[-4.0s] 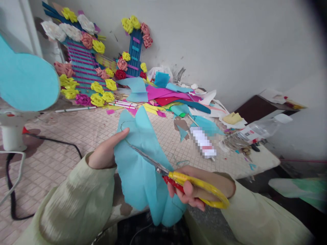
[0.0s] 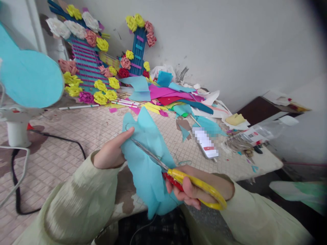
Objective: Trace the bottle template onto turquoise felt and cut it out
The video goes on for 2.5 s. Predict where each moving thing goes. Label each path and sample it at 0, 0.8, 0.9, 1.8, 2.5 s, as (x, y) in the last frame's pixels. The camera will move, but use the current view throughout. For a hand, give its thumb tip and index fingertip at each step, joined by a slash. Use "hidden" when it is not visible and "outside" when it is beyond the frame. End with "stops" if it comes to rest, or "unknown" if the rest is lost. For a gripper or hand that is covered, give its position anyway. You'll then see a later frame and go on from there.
turquoise felt sheet: (147, 165) (146, 166) (146, 165) (156, 166) (158, 165)
left hand: (135, 129)/(144, 131) (132, 121)/(148, 124) (130, 122)/(148, 125) (136, 126)/(141, 133) (137, 130)/(135, 131)
right hand: (187, 178)/(172, 192) (175, 182)/(168, 191) (175, 185)/(168, 193) (184, 176)/(171, 187) (186, 180)/(175, 189)

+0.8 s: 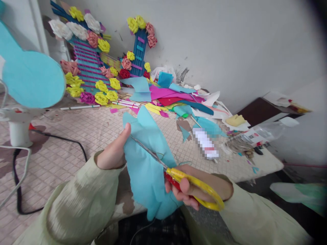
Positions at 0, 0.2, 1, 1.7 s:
turquoise felt sheet: (147, 166) (147, 166) (156, 167) (159, 165)
left hand: (133, 122)/(149, 124) (132, 123)/(149, 126) (138, 127)/(142, 133) (139, 130)/(136, 131)
right hand: (176, 182)/(168, 192) (176, 185)/(169, 193) (185, 177)/(171, 188) (187, 181)/(175, 189)

